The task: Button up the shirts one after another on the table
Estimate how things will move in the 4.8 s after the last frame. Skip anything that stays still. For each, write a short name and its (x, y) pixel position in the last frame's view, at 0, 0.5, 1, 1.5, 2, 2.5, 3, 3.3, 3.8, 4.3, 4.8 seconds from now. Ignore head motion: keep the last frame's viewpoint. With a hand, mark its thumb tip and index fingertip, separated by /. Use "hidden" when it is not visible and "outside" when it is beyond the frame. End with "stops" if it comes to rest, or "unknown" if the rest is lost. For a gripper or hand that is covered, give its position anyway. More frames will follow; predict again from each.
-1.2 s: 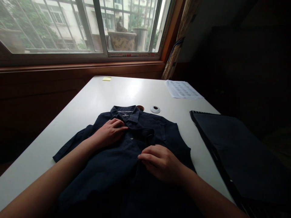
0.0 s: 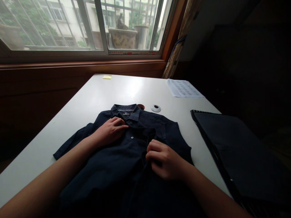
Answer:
dark navy button-up shirt: (132, 161) (132, 161) (132, 161) (134, 168) (134, 168) stops
left hand: (124, 131)/(130, 128) (124, 131)/(130, 128) (127, 133)/(130, 130) (134, 161)/(134, 158) (135, 158)/(134, 160) (140, 159)/(142, 157) (140, 159)/(140, 158) (140, 160)/(140, 160) (140, 160)/(139, 161) (139, 160)/(135, 161) (139, 159)/(135, 161)
right hand: (154, 161)/(149, 164) (147, 158)/(141, 155) (146, 158)/(145, 158) (148, 158)/(147, 160) (149, 160)/(148, 163) (149, 158)/(147, 160) (148, 158)/(145, 158) (148, 159)/(146, 160) (148, 158)/(146, 160) stops

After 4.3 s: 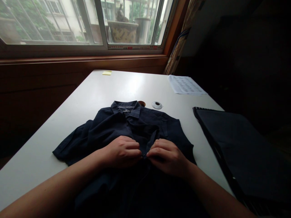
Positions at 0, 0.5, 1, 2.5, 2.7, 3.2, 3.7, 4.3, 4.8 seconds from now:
dark navy button-up shirt: (135, 168) (135, 168) (135, 168) (135, 163) stops
left hand: (139, 157)/(136, 158) (139, 156)/(135, 159) (139, 156)/(135, 158) (135, 144)/(133, 145) (136, 148)/(135, 148) stops
right hand: (150, 156)/(148, 158) (150, 157)/(149, 158) (150, 157)/(149, 159) (150, 157)/(149, 159) (153, 153)/(151, 154) (149, 155)/(144, 152) (148, 153)/(146, 155) stops

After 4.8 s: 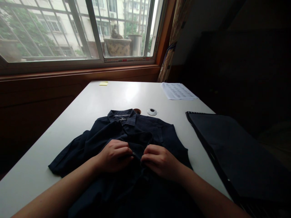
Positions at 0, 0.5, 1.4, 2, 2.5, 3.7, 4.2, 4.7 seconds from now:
dark navy button-up shirt: (132, 171) (132, 170) (132, 171) (132, 171) (132, 171) (131, 167) (130, 163) (130, 163)
left hand: (132, 157)/(132, 156) (132, 156)/(134, 152) (131, 155)/(134, 156) (131, 159)/(133, 160) (130, 159)/(134, 158) (129, 145)/(130, 145) (126, 136)/(125, 135) (127, 138)/(127, 137)
right hand: (145, 161)/(142, 163) (145, 161)/(142, 163) (146, 162)/(143, 163) (146, 162)/(142, 163) (146, 162)/(142, 163) (147, 160)/(142, 162) (152, 159)/(146, 159) (144, 160)/(137, 158)

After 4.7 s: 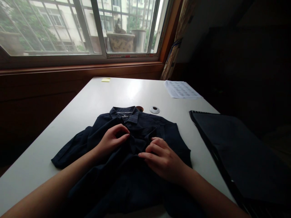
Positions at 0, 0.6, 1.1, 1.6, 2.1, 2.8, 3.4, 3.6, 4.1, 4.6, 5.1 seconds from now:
dark navy button-up shirt: (132, 160) (132, 158) (136, 168) (134, 165) (133, 167) (134, 171) (134, 169) (133, 168) (133, 167) (134, 169) (134, 170)
left hand: (130, 135)/(129, 134) (128, 131)/(129, 130) (142, 160)/(139, 160) (140, 159)/(140, 159) (140, 163)/(138, 161) (142, 167)/(137, 164) (140, 159)/(137, 160) (138, 159)/(138, 160) (139, 158)/(139, 159) (138, 161)/(144, 159) (137, 159)/(138, 161)
right hand: (146, 158)/(139, 155) (154, 151)/(147, 150) (155, 149)/(148, 147) (154, 147)/(148, 146) (153, 147)/(148, 146) (153, 148)/(147, 149) (151, 162)/(147, 164) (153, 164)/(150, 167) (148, 163)/(149, 162) (147, 163)/(144, 164) (147, 163)/(144, 164)

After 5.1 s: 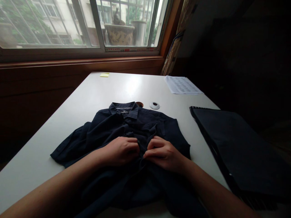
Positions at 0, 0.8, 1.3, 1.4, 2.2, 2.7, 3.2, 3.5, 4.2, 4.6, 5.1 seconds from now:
right hand: (147, 158)/(144, 158) (145, 159)/(143, 156) (144, 157)/(144, 157) (144, 157)/(144, 157) (147, 156)/(144, 158) (147, 156)/(145, 158) (145, 158)/(142, 158) (147, 153)/(144, 152) (145, 153)/(142, 150) (147, 153)/(142, 152) (147, 153)/(144, 152)

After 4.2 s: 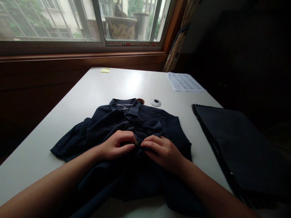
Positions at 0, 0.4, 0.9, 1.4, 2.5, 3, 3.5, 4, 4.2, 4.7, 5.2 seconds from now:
dark navy button-up shirt: (132, 158) (132, 158) (133, 157) (133, 156) (129, 144) (128, 147) stops
left hand: (137, 146)/(135, 149) (137, 147)/(135, 150) (138, 147)/(135, 150) (137, 145)/(135, 148) (124, 118)/(122, 122) (127, 124)/(127, 126) (130, 131)/(130, 130) stops
right hand: (146, 150)/(142, 147) (147, 150)/(143, 149) (148, 150)/(145, 149) (149, 148)/(146, 148) (145, 160)/(142, 161) (154, 154)/(151, 158) (132, 173)/(119, 171) (131, 169)/(122, 166) (133, 167)/(127, 165) (135, 162)/(130, 160) (140, 161)/(137, 163)

